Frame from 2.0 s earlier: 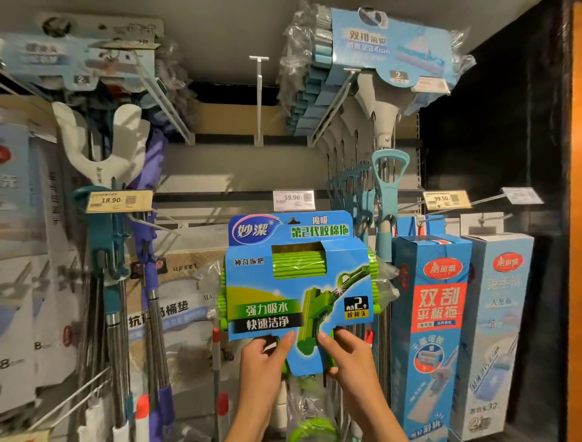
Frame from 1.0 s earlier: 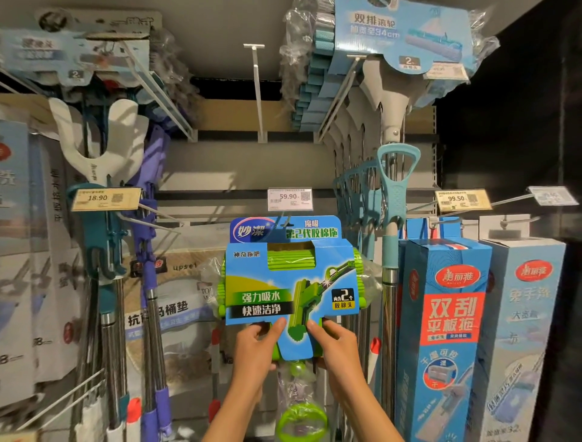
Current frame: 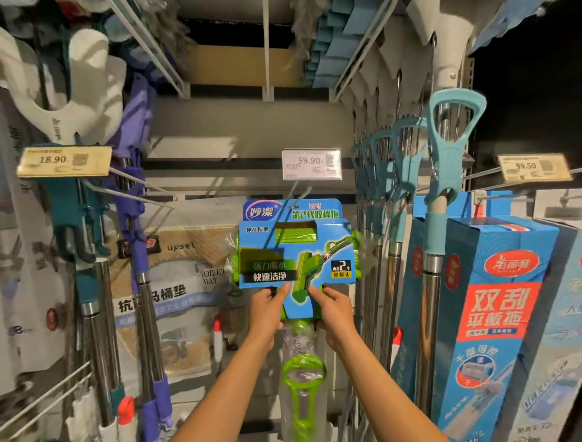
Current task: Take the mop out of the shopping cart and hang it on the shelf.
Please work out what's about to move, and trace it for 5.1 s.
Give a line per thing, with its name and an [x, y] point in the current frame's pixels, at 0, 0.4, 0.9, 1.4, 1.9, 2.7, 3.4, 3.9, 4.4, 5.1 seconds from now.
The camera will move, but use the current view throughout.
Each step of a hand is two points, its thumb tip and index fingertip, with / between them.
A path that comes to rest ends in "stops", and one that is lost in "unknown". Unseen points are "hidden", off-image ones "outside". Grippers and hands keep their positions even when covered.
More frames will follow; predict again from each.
sponge mop with plastic-wrapped handle: [299, 314] [298, 304] [294, 302] [292, 301] [292, 304] [294, 301] [290, 313] [290, 313] [290, 313] hidden
left hand: [289, 281]/[284, 300] [288, 280]/[290, 286] [286, 278]/[283, 284] [283, 275]/[272, 279] [282, 280]/[272, 284] [284, 275]/[277, 280] [238, 348]/[223, 316] outside unknown
right hand: [308, 288]/[307, 290] [305, 284]/[302, 287] [300, 283]/[298, 285] [300, 281]/[299, 285] [301, 282]/[299, 284] [302, 281]/[308, 280] [277, 344]/[287, 313] outside unknown

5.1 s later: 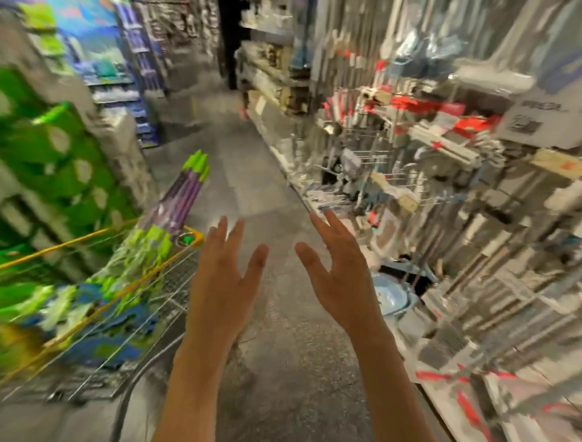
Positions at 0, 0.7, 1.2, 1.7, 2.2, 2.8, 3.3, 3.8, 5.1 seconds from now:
purple-handled sponge mop with blue card: hidden hidden hidden [152, 286] [152, 286] [152, 286] [155, 283] [133, 269] [91, 161]
left hand: [265, 241]/[242, 217] [34, 229]/[28, 214] [36, 211]/[25, 211] [76, 214]/[67, 226] [98, 267]/[106, 278] [119, 283]/[142, 294] [139, 298]/[153, 301] [121, 275]/[133, 278] [94, 159]/[99, 170]
right hand: [294, 241]/[309, 208] [54, 214]/[86, 191] [56, 197]/[66, 183] [93, 200]/[94, 194] [113, 242]/[118, 243] [136, 268]/[146, 274] [140, 277]/[154, 277] [120, 258]/[135, 260] [98, 143]/[130, 151]

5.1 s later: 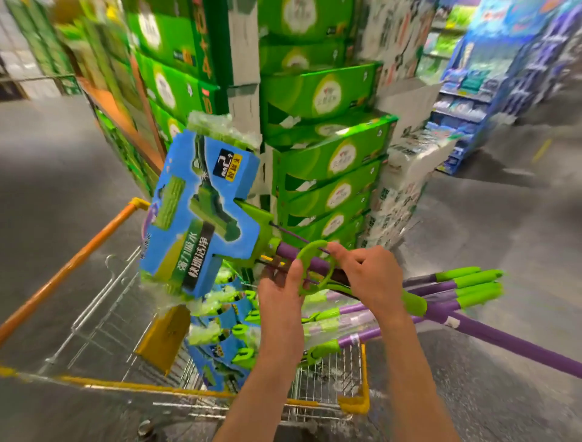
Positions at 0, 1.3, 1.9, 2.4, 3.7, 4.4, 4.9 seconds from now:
purple-handled sponge mop with blue card: [296, 258] outside hidden hidden hidden hidden hidden

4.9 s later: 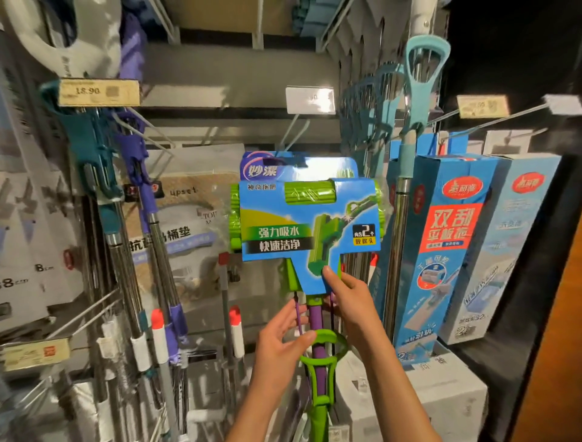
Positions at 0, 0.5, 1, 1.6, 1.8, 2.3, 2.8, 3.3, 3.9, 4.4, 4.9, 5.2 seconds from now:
purple-handled sponge mop with blue card: [313, 283] [307, 275] [311, 257] [319, 248] [321, 244] [315, 244] [306, 239] [294, 228] [290, 230] [289, 237] [285, 240] [289, 239]
left hand: [314, 335]/[291, 299] [293, 272]/[294, 272] [302, 263]/[297, 261] [308, 237]/[302, 242] [311, 230]/[302, 235] [298, 230]/[294, 230] [289, 217]/[288, 222] [280, 209]/[277, 221] [280, 220]/[277, 220] [279, 221]/[277, 220] [275, 224]/[275, 225] [279, 224]/[278, 225]
right hand: [319, 264]/[315, 283] [310, 263]/[319, 279] [324, 249]/[319, 255] [332, 241]/[327, 251] [335, 236]/[331, 247] [328, 230]/[321, 239] [316, 218]/[311, 224] [303, 210]/[301, 224] [297, 217]/[297, 230] [298, 222]/[293, 226] [294, 225]/[294, 232] [298, 224]/[300, 235]

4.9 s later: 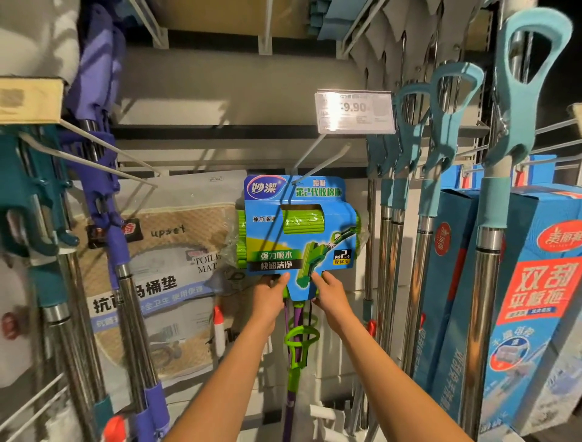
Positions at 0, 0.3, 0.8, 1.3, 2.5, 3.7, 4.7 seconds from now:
purple-handled sponge mop with blue card: [299, 296] [305, 294] [308, 294] [314, 313] hidden hidden hidden
left hand: [287, 274]/[286, 274] [292, 273]/[290, 274] [293, 274]/[297, 278] [264, 361]/[234, 318] unknown
right hand: [311, 274]/[311, 283] [316, 273]/[320, 287] [322, 276]/[321, 266] [308, 345]/[312, 310] unknown

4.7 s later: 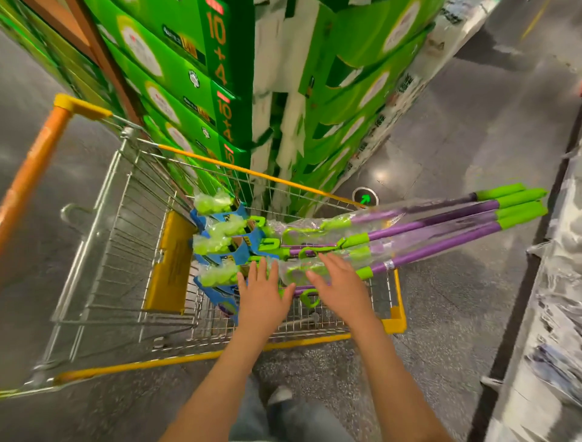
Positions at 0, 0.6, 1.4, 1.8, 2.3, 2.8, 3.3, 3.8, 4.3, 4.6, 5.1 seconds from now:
purple-handled sponge mop with blue card: [298, 291] [298, 291] [307, 296] [309, 291] [312, 267] [326, 228] [369, 191] [444, 261] outside outside hidden
left hand: [294, 280]/[272, 258] [289, 279]/[291, 293] [285, 287]/[300, 291] [288, 281]/[308, 282] [301, 261]/[322, 265] [328, 215]/[337, 231] [427, 190]/[383, 198] [532, 323]/[470, 264] outside outside unknown
right hand: [307, 270]/[319, 250] [317, 288]/[316, 271] [310, 289]/[312, 287] [313, 286]/[318, 283] [334, 266]/[342, 261] [387, 220]/[390, 226] [493, 174]/[477, 220] outside/[566, 384] outside unknown

